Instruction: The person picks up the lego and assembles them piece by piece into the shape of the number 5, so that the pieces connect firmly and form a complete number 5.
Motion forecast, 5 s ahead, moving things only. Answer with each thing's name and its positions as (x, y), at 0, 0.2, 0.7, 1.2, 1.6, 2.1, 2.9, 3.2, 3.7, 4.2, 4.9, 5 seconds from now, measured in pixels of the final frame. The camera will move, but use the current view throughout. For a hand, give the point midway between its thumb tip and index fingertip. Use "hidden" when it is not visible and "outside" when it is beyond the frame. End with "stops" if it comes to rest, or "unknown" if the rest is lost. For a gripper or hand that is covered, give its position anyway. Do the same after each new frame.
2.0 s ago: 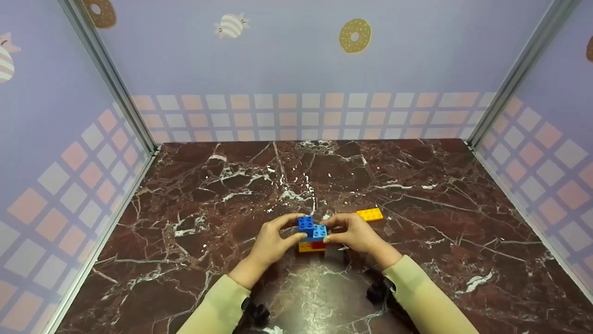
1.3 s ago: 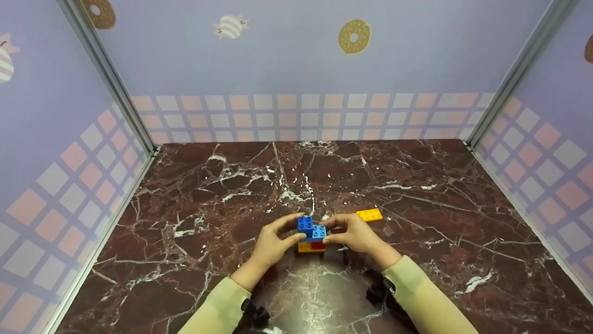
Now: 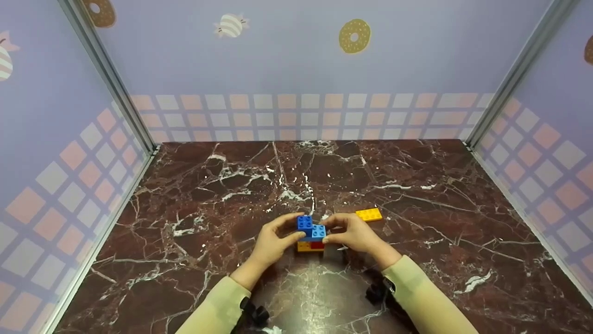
flat yellow lego plate: (369, 214) (369, 214) (369, 214) (369, 214) (369, 214) (369, 214) (368, 214) (368, 215) (365, 214) (357, 210) (342, 207) (339, 207)
right hand: (318, 229) (318, 229) (322, 225) (331, 218) (344, 209) (361, 201) (367, 208) (367, 211) (365, 211) (356, 208) (342, 205) (340, 205)

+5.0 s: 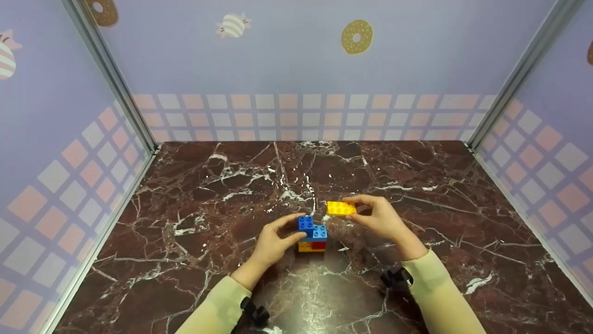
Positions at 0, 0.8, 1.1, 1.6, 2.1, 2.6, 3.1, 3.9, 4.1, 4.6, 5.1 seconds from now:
flat yellow lego plate: (341, 208) (326, 216) (317, 218) (313, 218) stops
right hand: (342, 206) (326, 213) (319, 214) (314, 216) stops

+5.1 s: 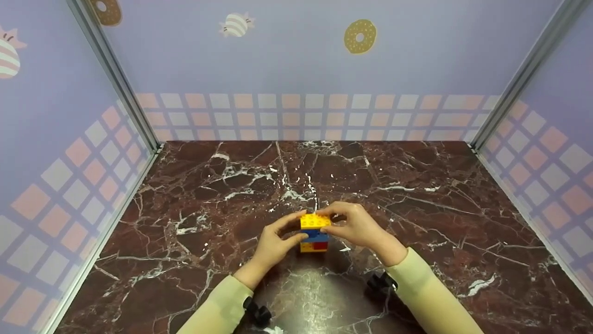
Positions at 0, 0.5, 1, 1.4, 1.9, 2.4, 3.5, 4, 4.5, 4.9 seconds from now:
blue, red and yellow lego stack: (314, 238) (314, 239) (314, 237) (314, 235) (313, 233) (312, 232) (313, 226) stops
flat yellow lego plate: (315, 221) (315, 221) (316, 218) (315, 215) (313, 210) (311, 208) (312, 200) stops

